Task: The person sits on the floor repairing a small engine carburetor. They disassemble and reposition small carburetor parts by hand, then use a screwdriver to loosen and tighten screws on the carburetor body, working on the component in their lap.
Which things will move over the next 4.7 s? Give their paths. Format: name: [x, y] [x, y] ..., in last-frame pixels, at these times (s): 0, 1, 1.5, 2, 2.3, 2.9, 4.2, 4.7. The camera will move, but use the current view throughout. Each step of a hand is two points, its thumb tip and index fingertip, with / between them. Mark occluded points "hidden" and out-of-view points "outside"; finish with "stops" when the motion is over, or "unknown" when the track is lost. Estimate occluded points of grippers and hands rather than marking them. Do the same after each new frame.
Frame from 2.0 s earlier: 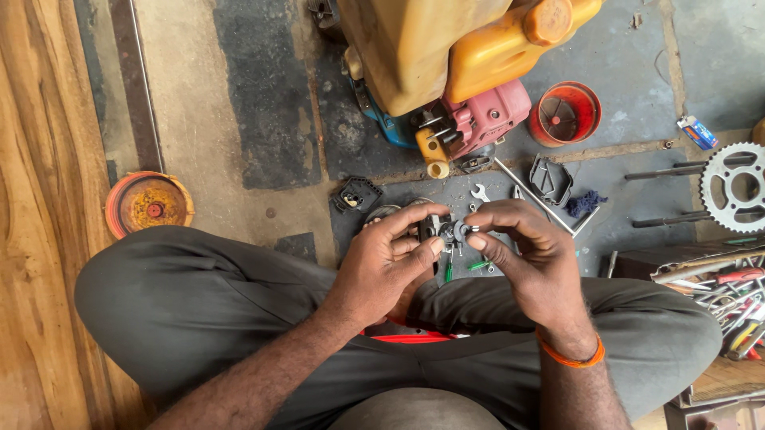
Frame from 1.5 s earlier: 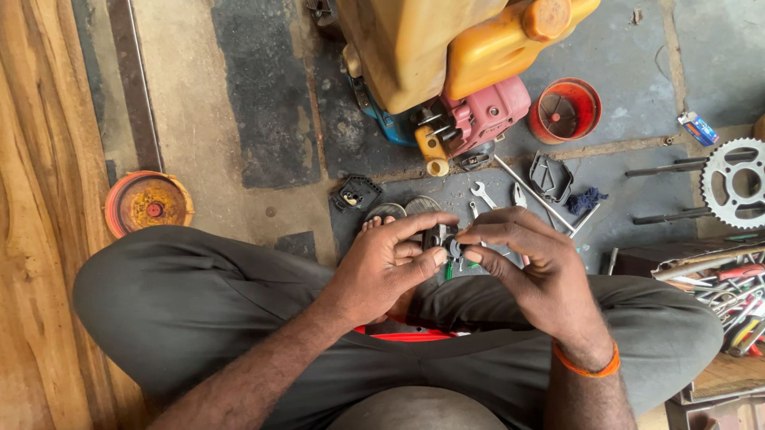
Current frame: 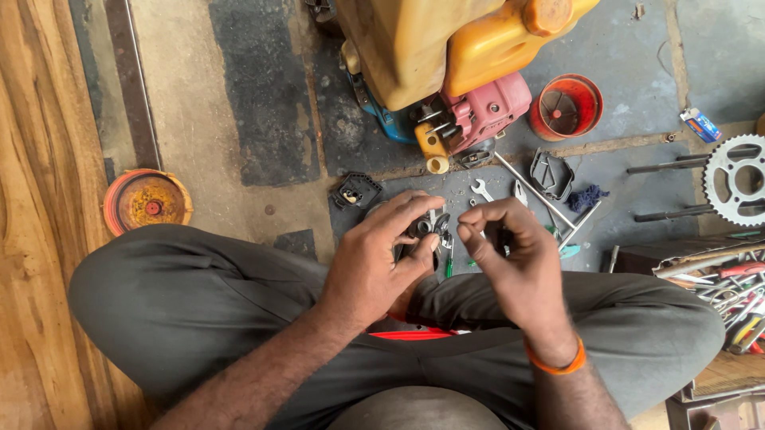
small round black throttle valve: hidden [449, 234] [489, 195] [480, 201] [482, 218] [465, 236] [449, 231] [456, 237]
right hand: [463, 237]/[470, 224] [457, 239]/[459, 239] [495, 200]/[488, 179] [495, 214]/[481, 188] [492, 223]/[485, 200] [475, 241]/[470, 226] [461, 246]/[463, 228] [468, 254]/[473, 233]

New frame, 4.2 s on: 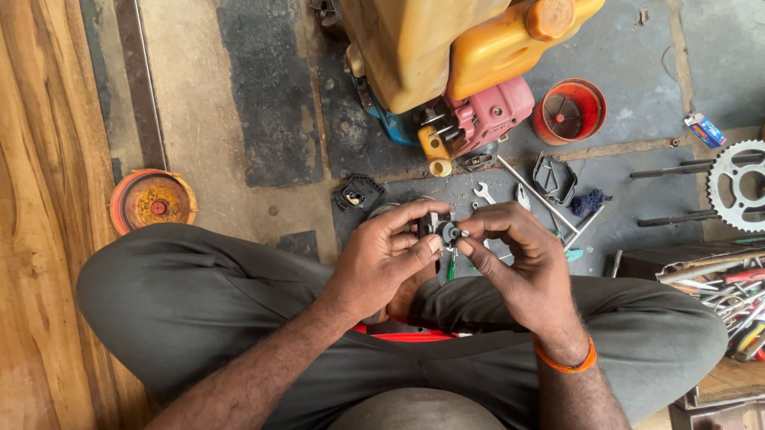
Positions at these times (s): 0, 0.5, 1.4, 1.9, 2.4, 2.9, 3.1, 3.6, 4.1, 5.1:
right hand: [463, 248]/[464, 230] [470, 256]/[475, 235] [469, 258]/[482, 240] [451, 249]/[470, 237] [448, 250]/[465, 241] [450, 252]/[463, 237] [450, 252]/[463, 238] [450, 251]/[461, 237] [478, 226]/[479, 214] [452, 251]/[458, 227]

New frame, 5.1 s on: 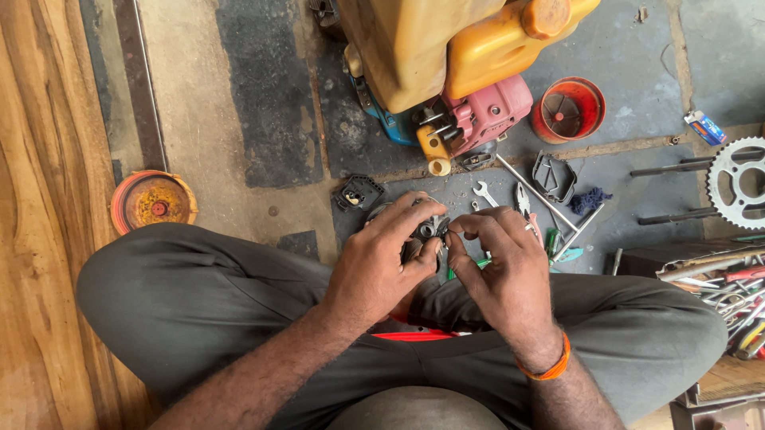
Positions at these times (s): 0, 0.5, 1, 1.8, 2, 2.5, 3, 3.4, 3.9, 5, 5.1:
small round black throttle valve: [445, 233] hidden hidden [491, 193] [478, 203] [477, 207] [473, 211] [463, 219] [444, 226] stops
left hand: [436, 245]/[439, 205] [440, 246]/[444, 205] [432, 245]/[445, 207] [423, 226]/[430, 199] [424, 230]/[431, 202] [426, 232]/[434, 206] [429, 235]/[437, 208] [430, 235]/[435, 209] [434, 240]/[437, 208] stops
right hand: [452, 251]/[457, 226] [451, 236]/[451, 235] [457, 230]/[449, 235] [490, 199]/[479, 193] [493, 199]/[468, 194] [497, 209]/[470, 195] [489, 213]/[472, 202] [475, 232]/[473, 211] [455, 242]/[458, 223] [455, 248]/[457, 231] [455, 248]/[457, 232]

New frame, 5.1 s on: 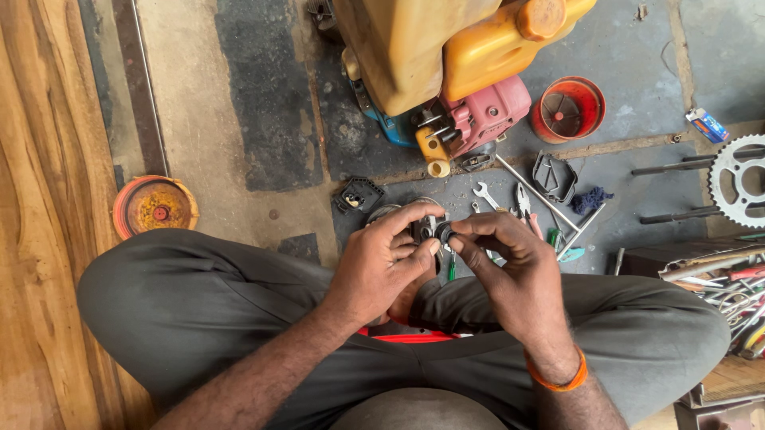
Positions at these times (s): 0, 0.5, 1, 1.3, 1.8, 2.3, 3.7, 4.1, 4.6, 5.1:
small metal carburetor body: [430, 232] [434, 238] [435, 241] [439, 245] [444, 251] [446, 257] [447, 258] [441, 241] stops
small round black throttle valve: [445, 234] [450, 245] [449, 249] [452, 253] [454, 256] [456, 255] [458, 254] [457, 243] stops
left hand: [436, 247]/[442, 211] [437, 256]/[447, 220] [436, 252]/[448, 218] [438, 258]/[452, 223] [439, 256]/[455, 222] [441, 254]/[465, 229] [440, 257]/[462, 231] [438, 254]/[451, 219] stops
right hand: [455, 250]/[456, 234] [468, 257]/[458, 233] [470, 264]/[455, 242] [472, 264]/[465, 244] [480, 267]/[467, 246] [477, 269]/[470, 245] [472, 279]/[475, 251] [468, 265]/[471, 241] stops

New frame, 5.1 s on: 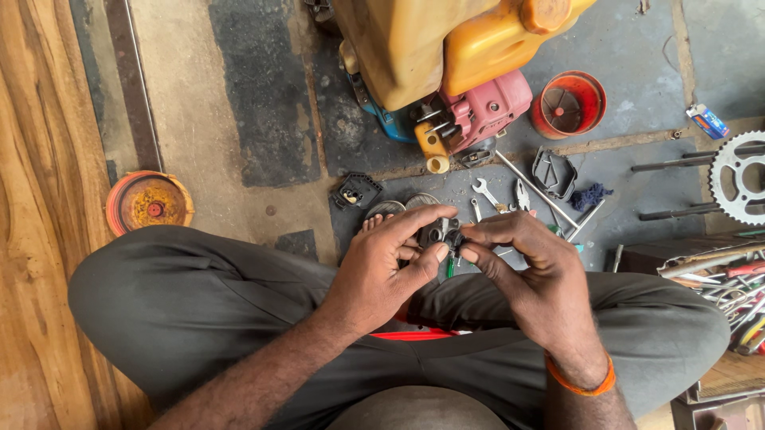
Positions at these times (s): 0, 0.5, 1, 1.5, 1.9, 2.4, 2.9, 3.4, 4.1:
right hand: [466, 257]/[469, 234] [463, 253]/[467, 234] [470, 249]/[473, 233] [466, 252]/[462, 229] [471, 256]/[458, 231] [458, 250]/[456, 228] [450, 248]/[447, 225] [480, 240]/[473, 215] [463, 236]/[429, 220]

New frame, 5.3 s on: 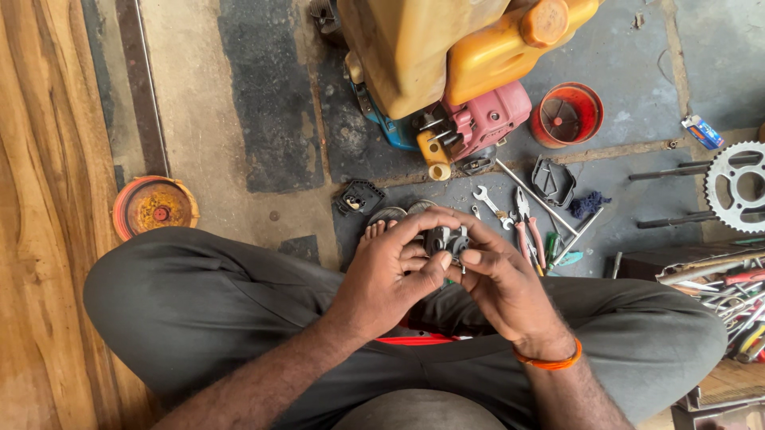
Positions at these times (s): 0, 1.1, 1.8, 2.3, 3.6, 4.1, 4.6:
small metal carburetor body: [445, 242] [450, 248] [443, 239] [447, 244] [463, 291] [421, 344] [430, 361]
small round black throttle valve: [458, 246] [463, 250] [455, 242] [458, 249] [477, 307] hidden hidden
left hand: [449, 262]/[454, 225] [451, 264]/[461, 222] [442, 255]/[448, 219] [446, 264]/[453, 223] [456, 325]/[473, 282] [420, 379]/[430, 326] [417, 399]/[434, 347]
right hand: [467, 255]/[438, 213] [475, 245]/[448, 221] [474, 232]/[431, 210] [469, 268]/[440, 208] [481, 323]/[461, 251] [457, 377]/[431, 306] [479, 388]/[459, 326]

